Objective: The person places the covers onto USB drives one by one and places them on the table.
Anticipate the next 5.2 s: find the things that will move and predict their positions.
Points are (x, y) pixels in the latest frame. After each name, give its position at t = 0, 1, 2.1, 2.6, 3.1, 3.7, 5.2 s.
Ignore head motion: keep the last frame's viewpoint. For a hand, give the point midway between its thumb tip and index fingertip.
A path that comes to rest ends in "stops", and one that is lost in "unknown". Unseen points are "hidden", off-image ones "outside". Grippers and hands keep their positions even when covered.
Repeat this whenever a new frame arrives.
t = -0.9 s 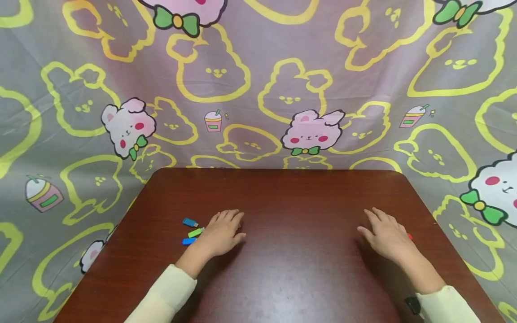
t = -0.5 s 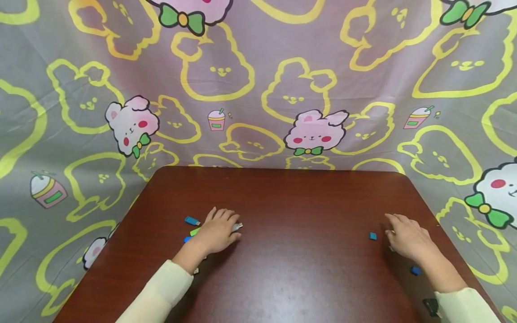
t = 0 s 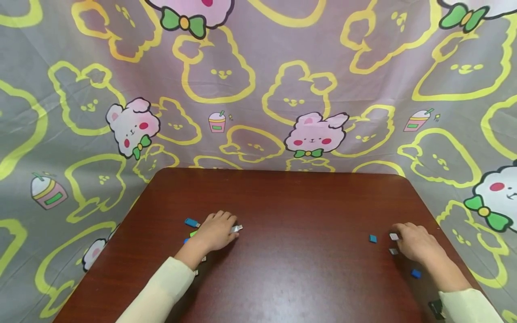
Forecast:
white USB drive: (235, 229) (237, 228) (248, 220) (258, 224) (264, 228) (273, 230) (287, 236)
white USB cap: (393, 237) (393, 235) (376, 225) (359, 224) (342, 226) (322, 228) (303, 237)
left hand: (237, 227) (235, 231) (250, 223) (259, 226) (264, 231) (273, 234) (286, 240)
right hand: (396, 236) (395, 236) (376, 225) (357, 225) (338, 226) (321, 231) (301, 240)

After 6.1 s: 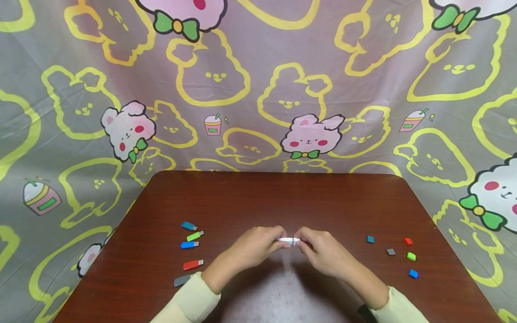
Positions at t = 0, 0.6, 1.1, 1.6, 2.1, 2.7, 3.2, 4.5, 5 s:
white USB drive: (285, 240) (287, 240) (287, 241) (287, 243) (286, 244) (288, 252) (287, 257) stops
white USB cap: (296, 240) (297, 240) (297, 241) (297, 243) (297, 243) (297, 251) (297, 256) (296, 260) (296, 260)
left hand: (286, 245) (287, 246) (287, 247) (288, 246) (287, 248) (277, 251) (269, 258) (249, 265) (236, 263)
right hand: (296, 244) (296, 244) (294, 245) (294, 247) (295, 248) (298, 254) (297, 259) (300, 261) (315, 254)

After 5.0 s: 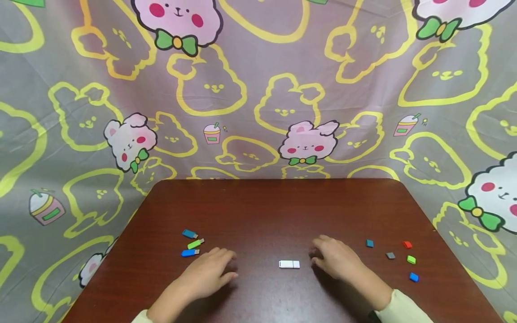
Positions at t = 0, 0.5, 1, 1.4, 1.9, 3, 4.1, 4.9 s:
red USB drive: (193, 271) (193, 271) (193, 271) (193, 271) (193, 271) (194, 272) (194, 265) (213, 256)
teal USB cap: (370, 243) (370, 243) (370, 243) (370, 243) (370, 243) (367, 243) (363, 238) (354, 237)
left hand: (236, 268) (218, 271) (202, 276) (196, 277) (193, 279) (192, 277) (193, 269) (212, 262)
right hand: (314, 258) (333, 249) (353, 245) (358, 246) (361, 245) (366, 245) (361, 242) (353, 241)

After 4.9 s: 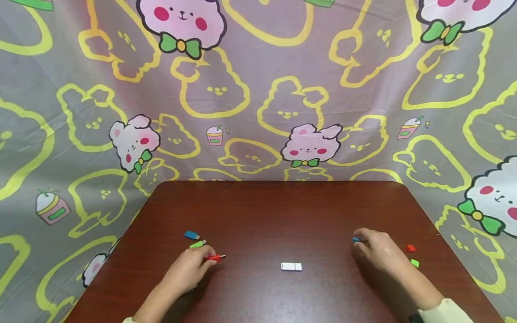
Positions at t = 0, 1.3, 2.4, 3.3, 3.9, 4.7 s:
red USB drive: (215, 257) (238, 253) (256, 253) (270, 253) (278, 254) (284, 255)
teal USB cap: (356, 240) (337, 246) (323, 253) (314, 255) (309, 256) (306, 257)
left hand: (214, 263) (238, 258) (256, 257) (269, 256) (276, 257) (282, 258)
right hand: (355, 243) (337, 252) (324, 260) (314, 263) (310, 264) (306, 264)

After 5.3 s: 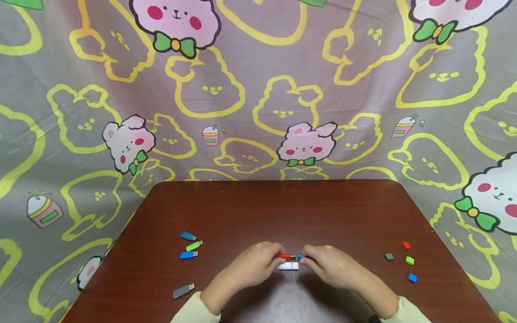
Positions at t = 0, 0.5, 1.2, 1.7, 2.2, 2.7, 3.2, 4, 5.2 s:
teal USB cap: (301, 257) (298, 258) (300, 260) (300, 260) (301, 259) (301, 261) (301, 259) (301, 257) (320, 255)
left hand: (285, 259) (287, 262) (292, 265) (293, 264) (294, 263) (294, 265) (294, 263) (294, 261) (283, 258)
right hand: (302, 264) (301, 266) (302, 267) (302, 268) (302, 268) (303, 269) (300, 265) (297, 262) (317, 258)

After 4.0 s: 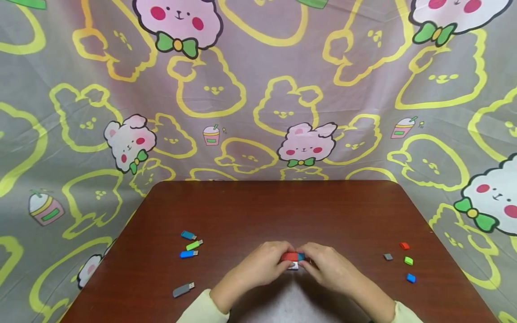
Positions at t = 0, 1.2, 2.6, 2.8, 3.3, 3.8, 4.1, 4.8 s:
red USB drive: (290, 257) (282, 254) (260, 255) stops
teal USB cap: (301, 257) (320, 255) (378, 246) stops
left hand: (294, 260) (283, 258) (262, 259) stops
right hand: (297, 261) (316, 257) (376, 249) (378, 248) (381, 246) (399, 244) (403, 249) (404, 248)

